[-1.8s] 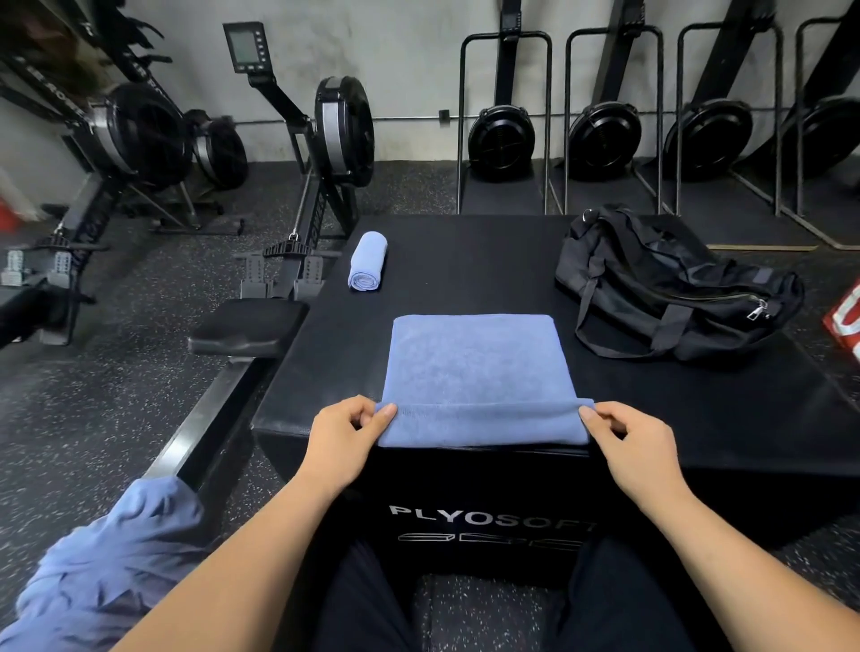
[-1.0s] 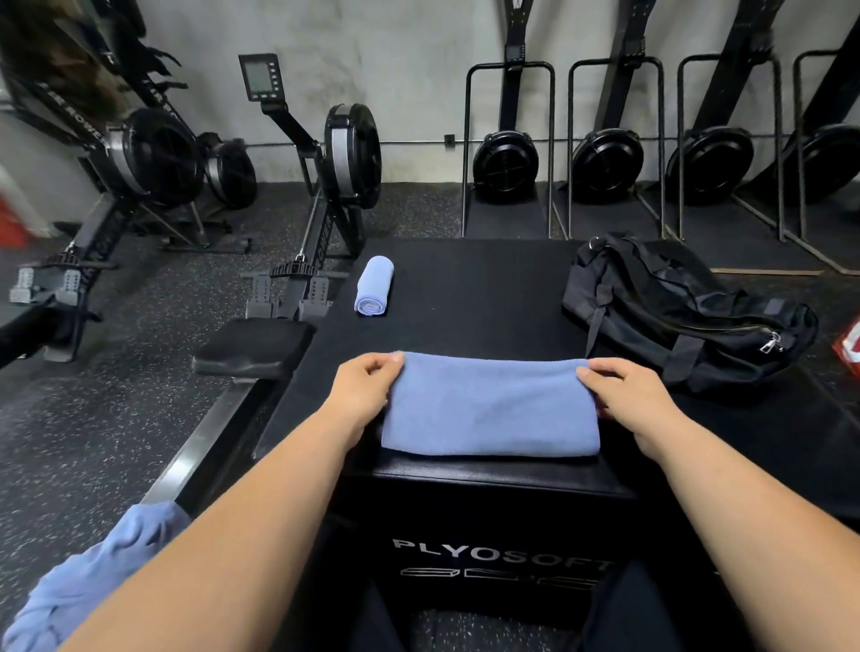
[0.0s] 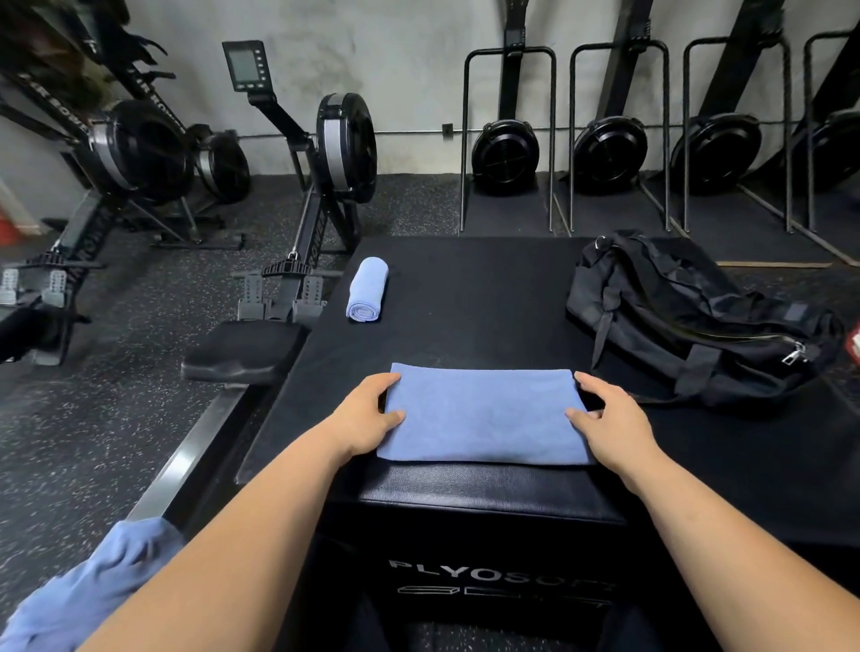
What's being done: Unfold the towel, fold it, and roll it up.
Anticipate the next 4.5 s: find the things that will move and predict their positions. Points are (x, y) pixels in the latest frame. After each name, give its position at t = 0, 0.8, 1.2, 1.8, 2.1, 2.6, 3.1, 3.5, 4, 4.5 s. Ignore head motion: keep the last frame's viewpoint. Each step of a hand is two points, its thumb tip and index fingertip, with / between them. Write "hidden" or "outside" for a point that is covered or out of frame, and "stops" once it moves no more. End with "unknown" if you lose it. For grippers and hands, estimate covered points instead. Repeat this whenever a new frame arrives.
plain light blue towel: (485, 415) (491, 422) (490, 422) (488, 422) (504, 399) stops
left hand: (399, 414)/(395, 377) (444, 419)/(446, 396) (479, 426)/(456, 380) (469, 431)/(456, 400) (453, 417)/(441, 389) (445, 414)/(446, 385) (475, 450)/(475, 412) (460, 454)/(470, 440) (476, 479)/(460, 455) (453, 446)/(449, 445)
right hand: (570, 412)/(575, 376) (550, 429)/(544, 406) (509, 419)/(519, 381) (500, 436)/(493, 400) (485, 420)/(505, 385) (477, 386)/(483, 366) (491, 418)/(515, 386) (540, 468)/(533, 430) (545, 469)/(550, 457) (537, 479)/(552, 455)

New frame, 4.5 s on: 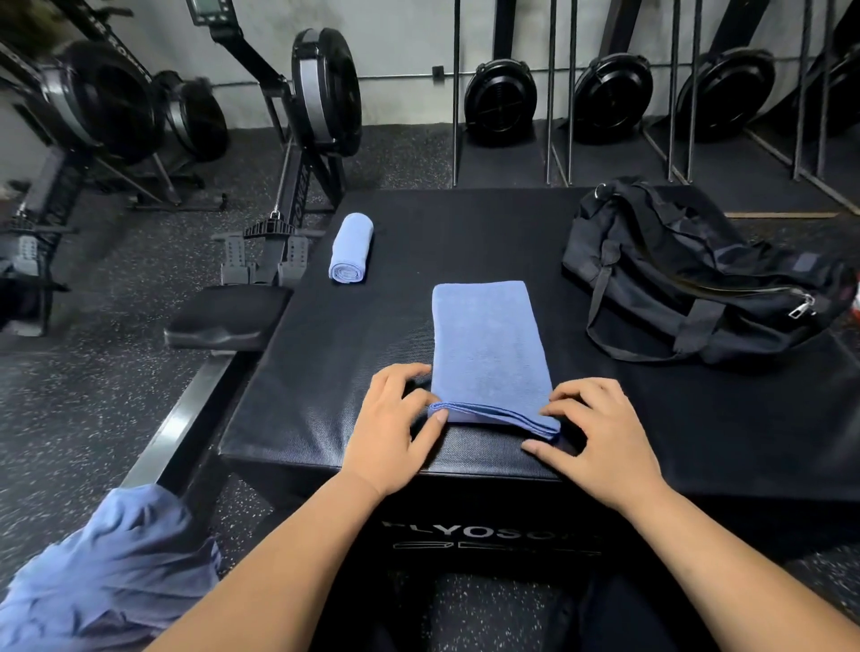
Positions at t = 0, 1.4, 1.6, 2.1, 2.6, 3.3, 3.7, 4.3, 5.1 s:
plain light blue towel: (489, 359) (487, 350) (488, 359) (488, 358) (488, 352) (488, 368) (488, 363) (490, 384) (491, 372)
left hand: (442, 410)/(438, 408) (435, 400)/(436, 397) (434, 399)/(434, 408) (433, 399)/(435, 396) (434, 402)/(434, 383) (432, 398)/(431, 390) (442, 405)/(434, 379) (436, 397)/(428, 410) (441, 398)/(432, 368)
right hand: (529, 441)/(544, 416) (545, 403)/(546, 395) (546, 402)/(550, 406) (551, 405)/(556, 403) (546, 406)/(549, 382) (548, 404)/(553, 393) (539, 408)/(547, 377) (554, 393)/(557, 404) (544, 398)/(550, 367)

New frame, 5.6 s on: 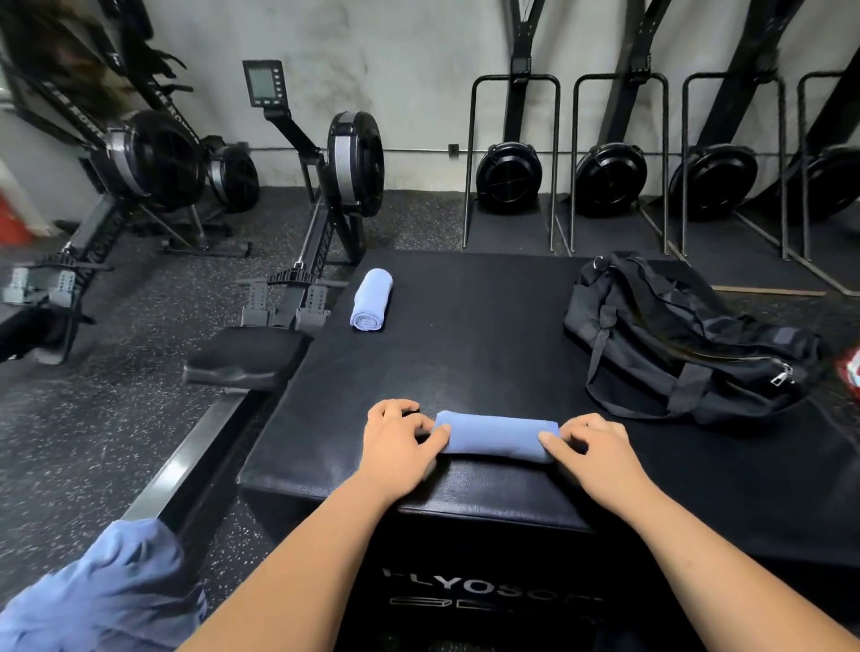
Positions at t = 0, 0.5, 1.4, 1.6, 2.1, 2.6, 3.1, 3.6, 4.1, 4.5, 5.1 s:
plain light blue towel: (496, 437) (491, 424) (447, 406) (433, 390) (409, 335) (402, 305) stops
left hand: (445, 427)/(439, 438) (445, 417)/(421, 420) (419, 436)/(427, 406) (403, 416)/(415, 389) (386, 362)/(392, 343) (380, 337)/(374, 311) (388, 338)/(375, 312) (363, 317)/(347, 293) (238, 384)/(210, 352) (99, 507)/(62, 474) outside
right hand: (542, 440)/(555, 456) (530, 433)/(526, 429) (448, 455)/(454, 403) (431, 428)/(438, 383) (409, 363)/(413, 333) (404, 326)/(407, 302) (403, 323)/(405, 295) (375, 329)/(388, 297) (268, 378)/(290, 333) (112, 482)/(142, 419) outside/(70, 594)

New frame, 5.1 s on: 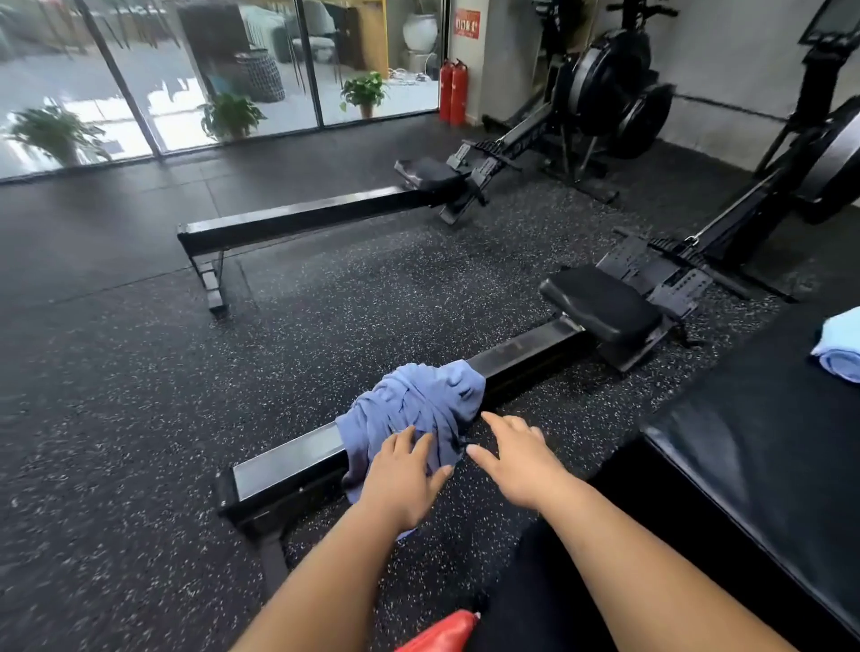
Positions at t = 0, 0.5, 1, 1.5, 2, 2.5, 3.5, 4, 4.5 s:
light blue towel with Yoga Fitness logo: (390, 437) (390, 437) (390, 437) (377, 438) (362, 433) (368, 422) (708, 343) outside outside
left hand: (449, 463)/(429, 429) (395, 486)/(377, 454) (386, 456)/(374, 428) (361, 444)/(368, 418) (336, 409)/(351, 390) (330, 371)/(334, 360) (685, 214)/(725, 183) outside outside
right hand: (470, 444)/(488, 410) (418, 467)/(424, 439) (396, 457)/(397, 430) (399, 448)/(400, 424) (377, 408)/(379, 380) (373, 351)/(372, 338) outside unknown

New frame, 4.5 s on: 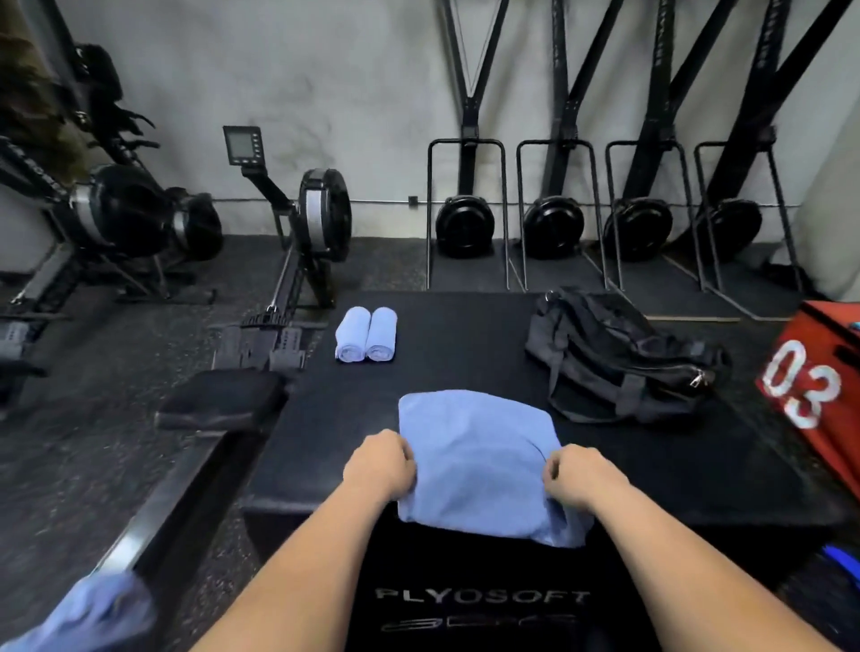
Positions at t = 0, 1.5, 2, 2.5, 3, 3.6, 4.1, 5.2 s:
light blue towel with Yoga Fitness logo: (481, 465) (484, 451) (482, 449) (485, 446) (484, 432) (472, 440) (472, 435) (477, 455)
left hand: (405, 469)/(408, 476) (451, 427)/(434, 397) (458, 459)/(448, 437) (422, 467)/(430, 458) (456, 489)/(454, 469) (420, 458)/(418, 446) (413, 438)/(414, 435) (418, 485)/(432, 480)
right hand: (560, 482)/(553, 491) (521, 416)/(527, 409) (500, 448)/(502, 431) (532, 509)/(537, 496) (519, 487)/(518, 470) (531, 458)/(520, 456) (528, 435)/(547, 456) (533, 481)/(522, 481)

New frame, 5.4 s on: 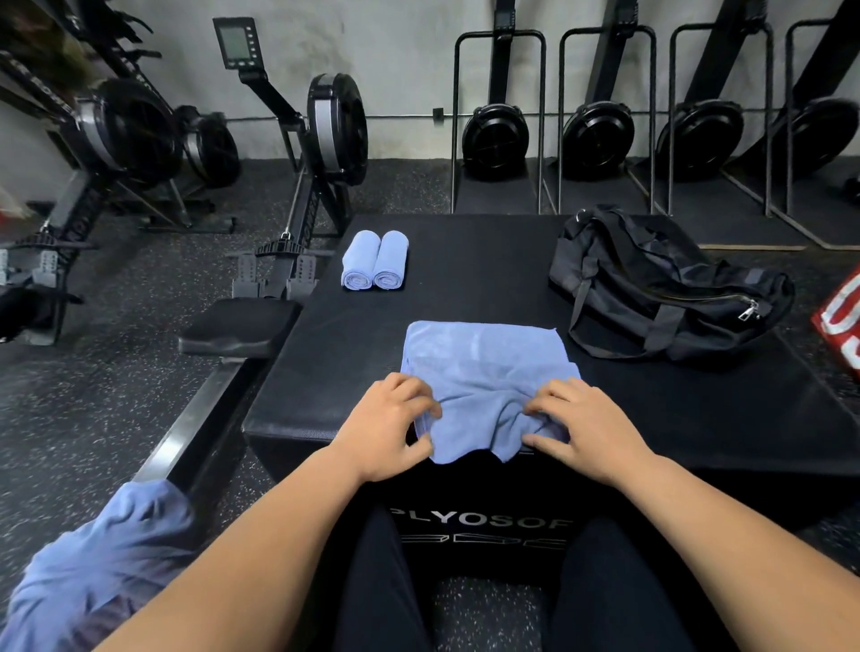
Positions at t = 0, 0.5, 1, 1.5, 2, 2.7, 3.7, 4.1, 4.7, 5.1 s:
light blue towel with Yoga Fitness logo: (485, 387) (489, 381) (490, 378) (490, 385) (494, 382) (487, 379) (487, 374) (490, 359) (520, 290) (516, 302)
left hand: (426, 437)/(438, 419) (436, 407)/(436, 399) (431, 398)/(430, 402) (430, 380)/(425, 388) (418, 334)/(416, 339) (410, 320)/(410, 326) (415, 317)/(412, 314) (412, 295)/(411, 293) (390, 222)/(386, 222) (375, 155)/(373, 153)
right hand: (527, 435)/(531, 419) (559, 401)/(555, 400) (561, 376)/(564, 389) (573, 382)/(568, 379) (575, 336)/(571, 349) (567, 325)/(562, 326) (559, 326)/(562, 316) (569, 313)/(572, 309) (641, 234)/(644, 227) (667, 161)/(676, 156)

